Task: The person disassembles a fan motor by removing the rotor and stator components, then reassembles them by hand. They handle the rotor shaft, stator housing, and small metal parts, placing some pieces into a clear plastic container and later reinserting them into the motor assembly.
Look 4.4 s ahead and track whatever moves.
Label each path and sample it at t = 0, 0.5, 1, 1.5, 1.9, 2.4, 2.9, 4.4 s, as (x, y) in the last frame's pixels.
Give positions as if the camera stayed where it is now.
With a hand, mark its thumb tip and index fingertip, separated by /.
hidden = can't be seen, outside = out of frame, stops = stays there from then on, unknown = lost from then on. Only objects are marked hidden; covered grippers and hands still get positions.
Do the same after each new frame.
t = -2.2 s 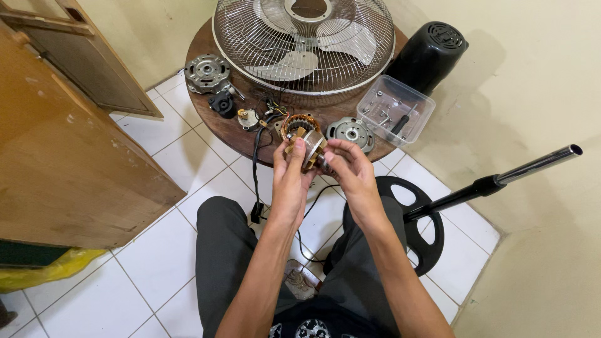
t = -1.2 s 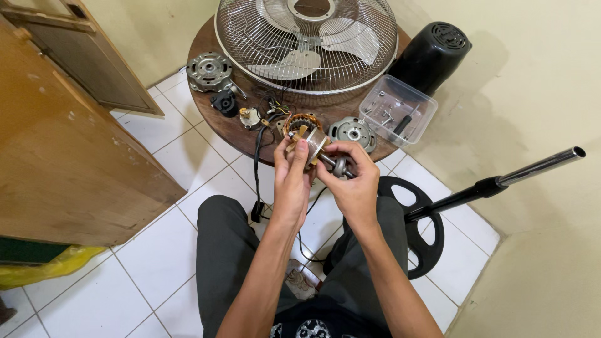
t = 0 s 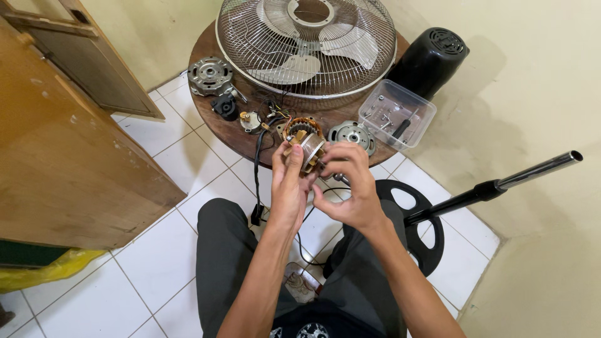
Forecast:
round metal bearing: hidden (338, 166) (333, 164) (333, 165) (322, 162) (324, 161) (325, 157) (327, 165)
right hand: (318, 186)/(327, 172) (321, 159)/(324, 149) (318, 164)/(330, 145) (319, 166)/(330, 148) (318, 182)/(329, 149) (334, 174)/(338, 156) (338, 174)/(342, 156) (334, 166)/(329, 152)

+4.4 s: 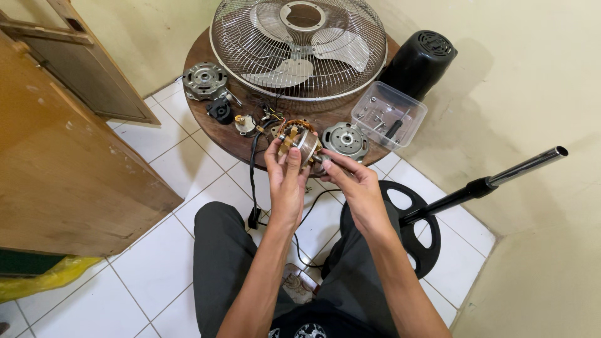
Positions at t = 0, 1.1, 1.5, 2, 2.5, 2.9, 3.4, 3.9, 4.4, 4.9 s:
metal motor rotor with shaft: (306, 146) (299, 145) (295, 143) (291, 143) (283, 141) (280, 141) (284, 138) (291, 140) stops
round metal bearing: (321, 165) (318, 160) (323, 162) (320, 163) (322, 164) (327, 162) (338, 161) (334, 162) stops
yellowish plastic cross-shaped piece: (290, 137) (287, 139) (279, 137) (275, 137) (267, 136) (264, 137) (268, 133) (275, 133) stops
left hand: (290, 150)/(283, 136) (292, 151)/(279, 138) (283, 148)/(272, 136) (277, 149)/(268, 139) (271, 146)/(260, 136) (269, 147)/(256, 138) (270, 141)/(264, 134) (277, 142)/(270, 135) stops
right hand: (328, 166)/(323, 152) (315, 165)/(315, 141) (310, 169)/(314, 145) (311, 165)/(309, 153) (315, 165)/(311, 151) (319, 164)/(318, 156) (347, 158)/(331, 142) (339, 168)/(328, 145) (335, 167)/(322, 148) (334, 159)/(327, 145)

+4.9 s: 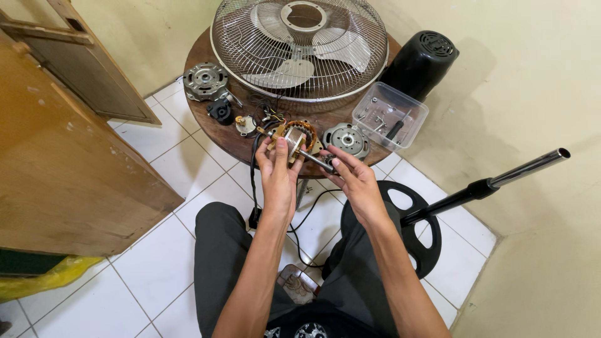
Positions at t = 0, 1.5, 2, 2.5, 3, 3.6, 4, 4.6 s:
metal motor rotor with shaft: (293, 142) (374, 83) (382, 81) (380, 85) (373, 104) (354, 147) (336, 171) (341, 173)
round metal bearing: (332, 162) (397, 107) (395, 111) (398, 117) stops
yellowish plastic cross-shaped piece: (277, 134) (367, 76) (374, 73) (376, 78) (374, 98) (354, 141) (335, 167) (339, 168)
left hand: (278, 143)/(274, 136) (377, 79)/(359, 74) (384, 77)/(367, 72) (386, 83)/(367, 75) (388, 108)/(371, 81) (354, 145)/(360, 128) (331, 171)/(338, 155) (332, 176)/(336, 153)
right hand: (336, 160)/(329, 146) (400, 103)/(399, 98) (397, 109)/(398, 94) (409, 94)/(407, 91) (394, 96)/(361, 114) (368, 135)/(349, 141) (344, 168)/(335, 155) (357, 169)/(339, 153)

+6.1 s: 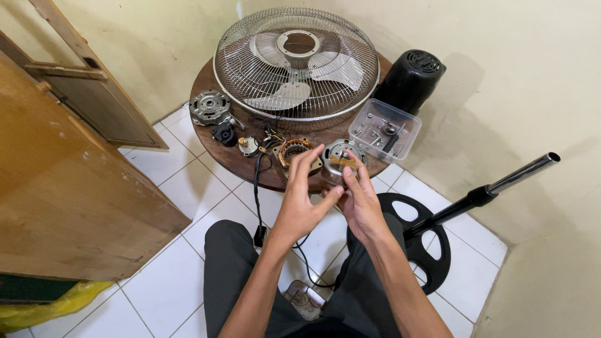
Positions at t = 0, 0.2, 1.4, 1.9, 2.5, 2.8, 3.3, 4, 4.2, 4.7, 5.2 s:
metal motor rotor with shaft: (340, 172) (340, 170) (318, 185) (315, 188) (323, 188) (327, 181) (346, 144) (354, 115) (354, 113) (361, 112) (358, 116)
yellowish plastic cross-shaped piece: (344, 162) (345, 161) (331, 182) (329, 185) (336, 186) (340, 179) (355, 140) (362, 111) (362, 111) (367, 121) (369, 121)
small metal shaft spacer: (346, 156) (348, 157) (338, 181) (335, 182) (342, 182) (354, 177) (379, 137) hidden hidden hidden hidden
left hand: (340, 190)/(321, 146) (349, 194)/(330, 147) (325, 207)/(322, 165) (319, 211)/(316, 169) (329, 210)/(328, 169) (332, 204)/(333, 163) (351, 161)/(346, 127) (361, 128)/(353, 99) (361, 128)/(354, 98) (365, 129)/(365, 92) (364, 130)/(362, 102)
right hand: (350, 170)/(346, 152) (353, 166)/(346, 157) (342, 187)/(337, 176) (339, 188)/(335, 176) (347, 188)/(343, 176) (360, 180)/(355, 158) (382, 141)/(387, 122) (368, 133)/(365, 116) (368, 130)/(367, 114) (371, 117)/(367, 116) (378, 124)/(372, 111)

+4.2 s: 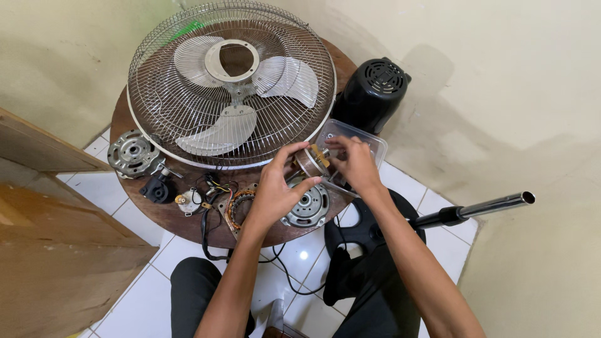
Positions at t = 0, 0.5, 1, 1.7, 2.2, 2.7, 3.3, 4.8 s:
metal motor rotor with shaft: (311, 163) (318, 168) (315, 174) (301, 173) (297, 180) (274, 174) (256, 208) (258, 265)
yellowish plastic cross-shaped piece: (320, 156) (329, 159) (330, 164) (334, 154) stops
left hand: (321, 181)/(309, 144) (325, 186)/(319, 145) (323, 192)/(318, 152) (310, 190)/(303, 154) (307, 198)/(300, 160) (270, 180)/(262, 176) (245, 221)/(242, 222) (244, 266)/(244, 231)
right hand: (333, 160)/(329, 141) (332, 159)/(328, 153) (341, 170)/(332, 154) (335, 156)/(331, 132) (337, 147)/(339, 130) (298, 210)/(296, 173) (299, 220)/(281, 214) (277, 290)/(266, 295)

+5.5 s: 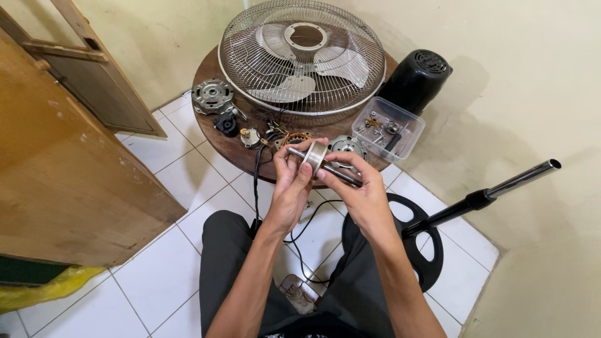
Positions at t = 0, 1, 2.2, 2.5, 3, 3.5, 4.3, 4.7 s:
metal motor rotor with shaft: (315, 158) (303, 153) (303, 160) (307, 160) (307, 161) (303, 162) (308, 160) (308, 158)
left hand: (305, 163)/(300, 143) (286, 154)/(295, 142) (289, 159)/(290, 151) (295, 158)/(296, 149) (295, 160)/(294, 152) (291, 159)/(292, 153) (296, 157)/(298, 152) (299, 157)/(297, 150)
right hand: (321, 176)/(325, 160) (332, 187)/(350, 142) (313, 188)/(324, 150) (316, 176)/(323, 149) (312, 178)/(316, 164) (323, 189)/(324, 166) (314, 190)/(312, 178) (320, 174)/(340, 172)

